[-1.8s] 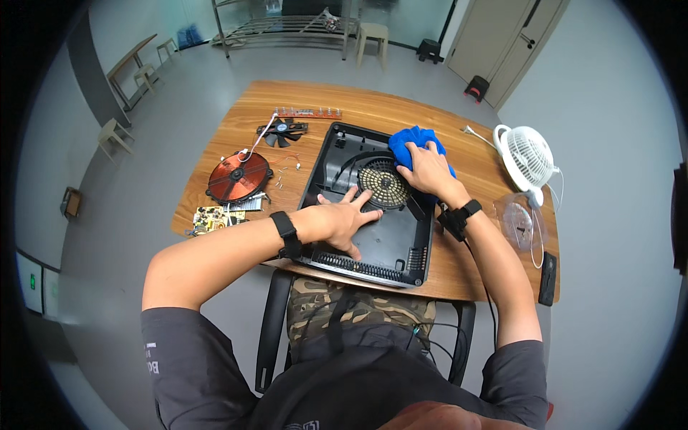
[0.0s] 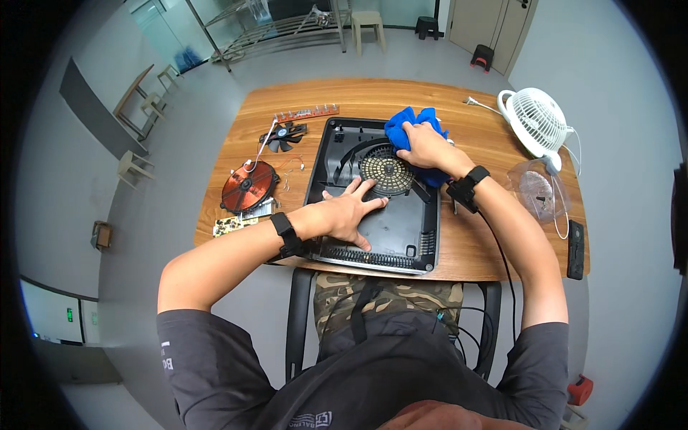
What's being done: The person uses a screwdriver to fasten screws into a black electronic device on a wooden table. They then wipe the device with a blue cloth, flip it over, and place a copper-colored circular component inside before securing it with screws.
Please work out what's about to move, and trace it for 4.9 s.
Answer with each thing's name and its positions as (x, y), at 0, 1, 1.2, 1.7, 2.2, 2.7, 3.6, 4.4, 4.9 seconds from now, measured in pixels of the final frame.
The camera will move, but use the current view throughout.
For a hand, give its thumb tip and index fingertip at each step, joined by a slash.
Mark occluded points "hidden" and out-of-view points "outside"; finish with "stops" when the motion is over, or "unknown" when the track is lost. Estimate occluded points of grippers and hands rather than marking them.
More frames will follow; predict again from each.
blue cloth: (416, 138) (427, 146) (431, 149) (437, 148) (390, 140) (382, 135) (359, 139) (349, 146) (353, 145)
right hand: (401, 153)/(405, 133) (418, 140)/(414, 119) (423, 155)/(423, 132) (422, 144)/(419, 128) (378, 153)/(376, 132) (356, 128)/(354, 111) (335, 143)/(335, 124) (336, 158)/(328, 147) (327, 190)/(333, 173)

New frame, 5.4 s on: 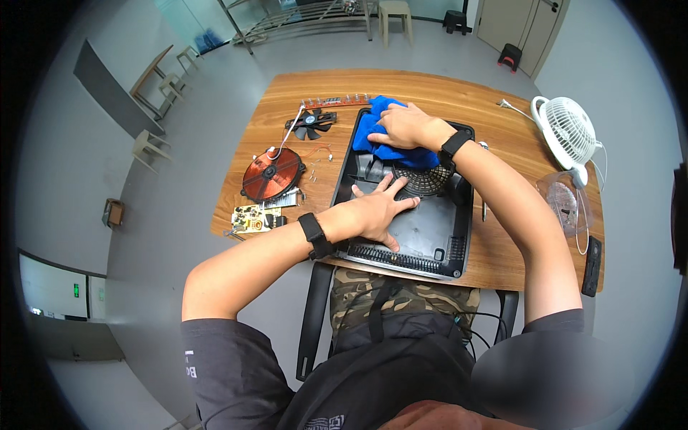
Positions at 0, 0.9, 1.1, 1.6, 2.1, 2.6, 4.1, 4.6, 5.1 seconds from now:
blue cloth: (389, 137) (389, 150) (390, 148) (393, 147) (400, 152) (405, 159) (435, 186) (434, 205) (436, 201)
left hand: (392, 254)/(416, 203) (392, 252)/(417, 200) (393, 251)/(418, 200) (392, 251)/(418, 201) (396, 247)/(413, 202) (376, 269)/(395, 228) (359, 260)/(396, 229) (361, 262)/(392, 232) (360, 261)/(398, 229)
right hand: (371, 141)/(385, 133) (376, 184)/(382, 168) (375, 183)/(387, 164) (378, 179)/(384, 163) (390, 174)/(397, 160) (386, 188)/(395, 171) (444, 236)/(449, 224) (435, 266)/(422, 252) (445, 260)/(436, 249)

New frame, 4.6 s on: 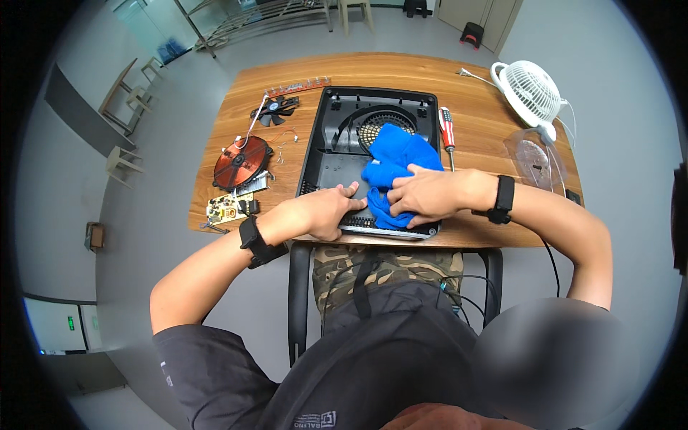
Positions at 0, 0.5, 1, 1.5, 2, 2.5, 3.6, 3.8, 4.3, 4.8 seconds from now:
blue cloth: (400, 169) (402, 166) (399, 173) (398, 174) (380, 154) (359, 165) (334, 181) (335, 180) (338, 170) (345, 176)
left hand: (336, 235)/(363, 203) (335, 235)/(369, 199) (334, 234)/(360, 195) (333, 234)/(351, 194) (344, 236)/(358, 208) (354, 242)/(353, 237) (356, 241)/(354, 240) stops
right hand: (410, 229)/(395, 217) (420, 223)/(409, 213) (386, 223)/(368, 208) (401, 220)/(381, 216) (365, 172)/(354, 157) (345, 202)/(331, 193) (314, 220)/(308, 212) (316, 223)/(312, 214) (312, 217)/(321, 200) (329, 215)/(336, 192)

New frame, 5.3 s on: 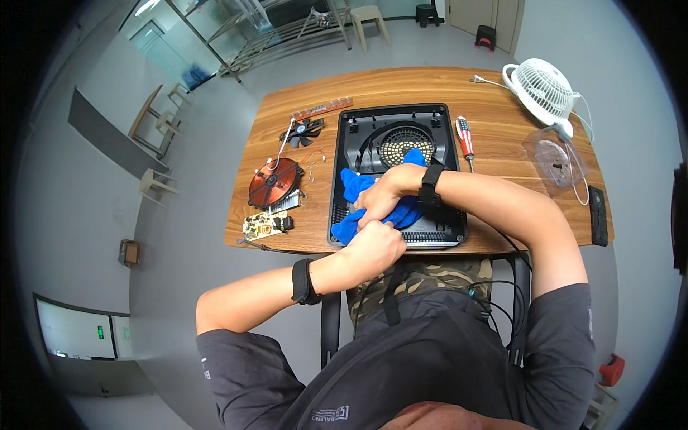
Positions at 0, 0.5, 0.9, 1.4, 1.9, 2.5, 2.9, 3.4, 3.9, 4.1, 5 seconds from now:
blue cloth: (374, 196) (379, 177) (458, 96) (487, 98) (441, 87) (431, 20) (440, 42) (420, 88) (383, 146) stops
black plastic cooker housing: (397, 174) (397, 174) (397, 174) (394, 174) (380, 158) (391, 120) (403, 149) (395, 166) (395, 177) (397, 178) (401, 180)
left hand: (387, 253)/(384, 249) (384, 247)/(383, 244) (442, 175)/(420, 168) (456, 154)/(443, 147) (406, 100)/(394, 107) (343, 53)/(362, 68) (349, 91)/(370, 104) (343, 130)/(353, 145) (367, 158)/(370, 154) (362, 155)/(365, 150) (374, 242)/(360, 177)
right hand: (360, 230)/(362, 212) (358, 176)/(366, 165) (450, 67)/(464, 72) (483, 69)/(490, 78) (427, 52)/(432, 55) (416, 4)/outside (425, 33)/(429, 18) (402, 88)/(402, 75) (387, 179)/(373, 160) (393, 181)/(378, 160) (387, 175)/(374, 153)

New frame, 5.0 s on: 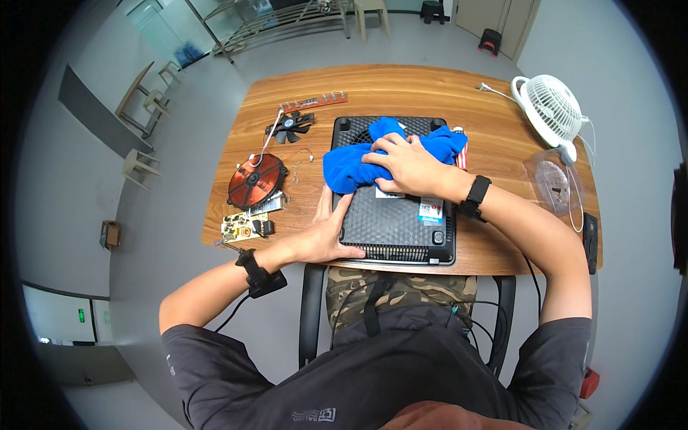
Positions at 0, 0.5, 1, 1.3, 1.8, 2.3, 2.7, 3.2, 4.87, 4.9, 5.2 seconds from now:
blue cloth: (382, 155) (363, 118) (368, 118) (385, 136) (418, 182) (425, 143) (421, 140) (410, 204) (339, 210) (340, 208) (368, 187)
left hand: (360, 255)/(350, 184) (358, 264)/(354, 186) (357, 261)/(350, 184) (356, 259)/(351, 183) (355, 259)/(350, 183) (353, 260)/(350, 183) (354, 261)/(350, 184) (353, 257)/(350, 182) (307, 246)/(320, 167) (308, 245)/(321, 164) (345, 239)/(357, 190)
right hand: (380, 184)/(367, 158) (359, 118)/(356, 104) (355, 124)/(351, 106) (368, 155)/(357, 139) (422, 212)/(404, 194) (425, 151)/(418, 135) (422, 153)/(415, 139) (409, 236)/(390, 221) (330, 235)/(319, 223) (330, 233)/(319, 220) (324, 203)/(314, 194)

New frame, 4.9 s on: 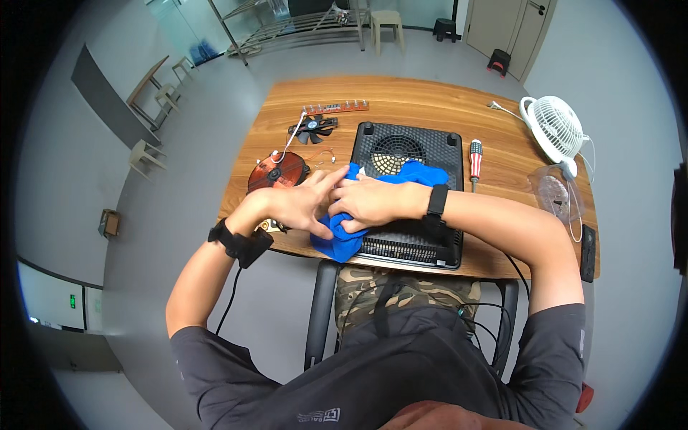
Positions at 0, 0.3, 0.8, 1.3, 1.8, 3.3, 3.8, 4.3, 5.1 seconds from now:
blue cloth: (361, 206) (391, 187) (369, 192) (378, 157) (459, 115) (524, 178) stops
black plastic cooker housing: (403, 196) (403, 196) (403, 196) (403, 196) (403, 196) (402, 190) (403, 186) (404, 173) (377, 166)
left hand: (328, 240)/(345, 164) (366, 234)/(383, 188) (365, 245)/(390, 231) (369, 238)/(387, 230) (365, 248)/(388, 232) (368, 217)/(349, 192) (357, 216)/(348, 189) (457, 185)/(424, 151) (424, 139)/(396, 85)
right hand: (348, 231)/(337, 218) (344, 201)/(335, 193) (335, 222)/(327, 213) (356, 161)/(352, 149) (431, 77)/(431, 68) (441, 141)/(443, 129) (442, 128)/(445, 121) (427, 97)/(436, 90) (432, 75)/(430, 78)

